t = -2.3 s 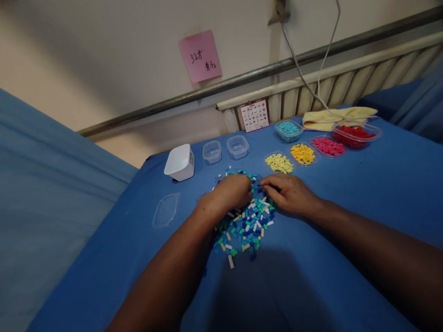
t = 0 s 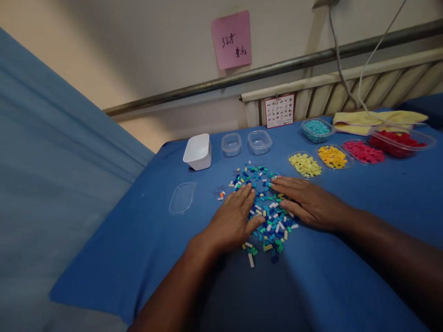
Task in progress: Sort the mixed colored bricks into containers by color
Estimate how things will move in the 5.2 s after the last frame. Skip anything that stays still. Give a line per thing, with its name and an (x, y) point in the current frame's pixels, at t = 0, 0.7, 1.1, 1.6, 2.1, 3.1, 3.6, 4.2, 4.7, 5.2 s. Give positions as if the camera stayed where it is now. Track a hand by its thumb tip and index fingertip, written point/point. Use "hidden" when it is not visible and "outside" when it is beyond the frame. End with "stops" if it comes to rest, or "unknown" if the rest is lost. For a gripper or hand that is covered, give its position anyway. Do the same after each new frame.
left hand: (262, 217)/(258, 193) (243, 180)/(242, 181) (246, 178)/(251, 174) (264, 186)/(266, 187) (253, 177)/(252, 176) (286, 196)/(281, 185) (285, 191)/(278, 184) (250, 164)/(247, 164) (238, 174)/(240, 169) (256, 190)/(255, 175)
right hand: (281, 205)/(268, 191) (290, 186)/(291, 195) (290, 187)/(283, 186) (290, 196)/(280, 194) (290, 205)/(279, 203) (285, 198)/(285, 180) (286, 199)/(281, 182) (308, 164)/(304, 162) (302, 192)/(295, 190) (294, 209)/(290, 208)

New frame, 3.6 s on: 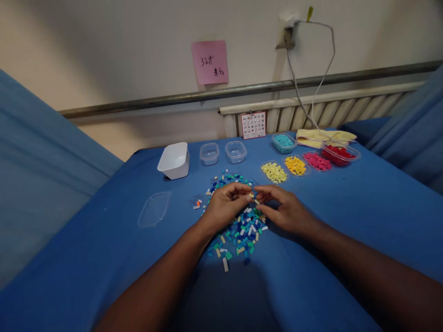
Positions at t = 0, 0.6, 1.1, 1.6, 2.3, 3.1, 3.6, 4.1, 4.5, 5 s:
left hand: (256, 199)/(251, 192) (225, 175)/(224, 174) (215, 185)/(218, 180) (232, 199)/(232, 185) (228, 194)/(224, 180) (231, 200)/(224, 183) (226, 196)/(218, 182) (242, 211)/(231, 193) (198, 188)/(202, 180) (193, 191)/(197, 184)
right hand: (258, 206)/(253, 190) (277, 174)/(274, 172) (272, 198)/(266, 197) (265, 214)/(263, 214) (252, 256)/(235, 222) (247, 271)/(233, 224) (257, 222)/(244, 201) (276, 182)/(250, 190) (270, 190)/(261, 190) (262, 215)/(252, 210)

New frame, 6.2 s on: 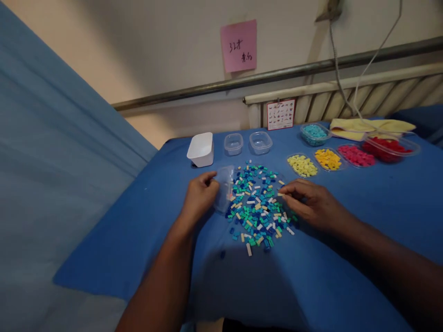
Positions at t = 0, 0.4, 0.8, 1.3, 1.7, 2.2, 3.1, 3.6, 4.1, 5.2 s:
clear plastic lid: (223, 188) (290, 183) (323, 197) (321, 199) (316, 199) (317, 192) (325, 190) stops
clear tray of pale yellow bricks: (302, 165) (302, 165) (302, 165) (302, 165) (304, 161) (305, 156) (304, 161) stops
left hand: (215, 182)/(216, 173) (282, 184)/(283, 179) (304, 183)/(299, 180) (280, 182)/(276, 183) (306, 175)/(295, 158) (304, 167)/(291, 157) (251, 180)/(257, 179) (249, 186)/(252, 188) (250, 187)/(254, 188) (258, 186)/(264, 182)
right hand: (285, 197)/(279, 196) (324, 155)/(323, 154) (361, 141)/(360, 139) (322, 194)/(315, 194) (327, 194)/(321, 185) (323, 182)/(318, 176) (289, 192)/(274, 185) (282, 187)/(275, 184) (274, 187)/(273, 190) (312, 181)/(312, 181)

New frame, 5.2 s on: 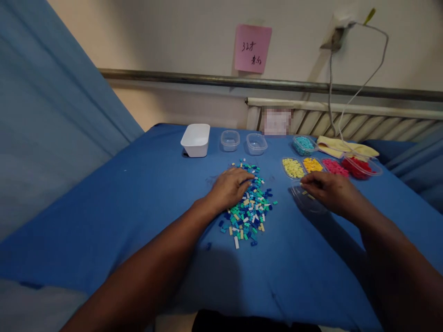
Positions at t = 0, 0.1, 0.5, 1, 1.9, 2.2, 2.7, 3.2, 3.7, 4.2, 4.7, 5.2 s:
left hand: (251, 184)/(257, 181) (252, 186)/(260, 184) (239, 180)/(246, 180) (237, 190)/(241, 192) (240, 195)/(240, 198) (244, 198)/(244, 198) (249, 204)/(245, 209) (248, 204)/(246, 212) (246, 205)/(248, 213) (244, 210)/(250, 215) (277, 199)/(268, 197) (277, 198)/(275, 194)
right hand: (301, 185)/(300, 186) (308, 188)/(306, 189) (312, 184)/(306, 181) (271, 216)/(265, 217) (262, 231)/(263, 234) (266, 229)/(269, 235) (265, 230)/(267, 239) (309, 195)/(305, 196) (299, 195)/(293, 194) (277, 215)/(273, 217) (272, 210)/(271, 202) (278, 202)/(272, 201)

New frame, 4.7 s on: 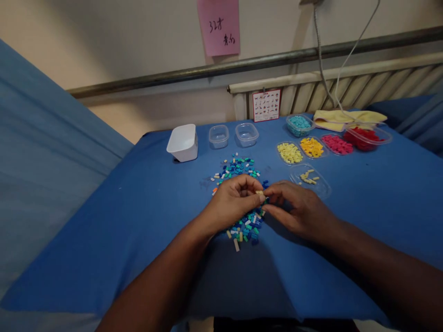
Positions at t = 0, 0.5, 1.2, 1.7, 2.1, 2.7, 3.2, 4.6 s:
left hand: (269, 196)/(261, 194) (271, 193)/(269, 188) (277, 193)/(271, 179) (235, 161)/(236, 163) (223, 157)/(225, 152) (245, 194)/(250, 198) (244, 201)/(243, 207) (263, 192)/(264, 171)
right hand: (266, 207)/(264, 198) (272, 197)/(265, 198) (278, 197)/(270, 199) (310, 176)/(303, 173) (306, 171)/(302, 172) (266, 203)/(259, 206) (263, 204)/(259, 206) (265, 195)/(253, 195)

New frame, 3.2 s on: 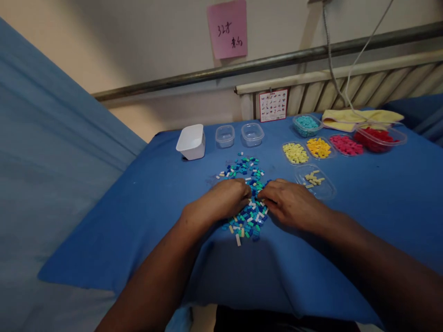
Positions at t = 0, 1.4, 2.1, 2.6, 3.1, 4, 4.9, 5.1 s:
left hand: (247, 199)/(246, 205) (266, 191)/(268, 170) (244, 174)/(251, 168) (254, 184)/(256, 186) (251, 187)/(255, 187) (225, 203)/(231, 203) (234, 214)/(234, 216) (264, 215)/(255, 211)
right hand: (266, 202)/(262, 204) (267, 193)/(256, 193) (313, 175)/(305, 170) (314, 172)/(308, 169) (283, 209)/(271, 211) (284, 210)/(274, 212) (274, 214)/(264, 210) (263, 221)/(257, 216)

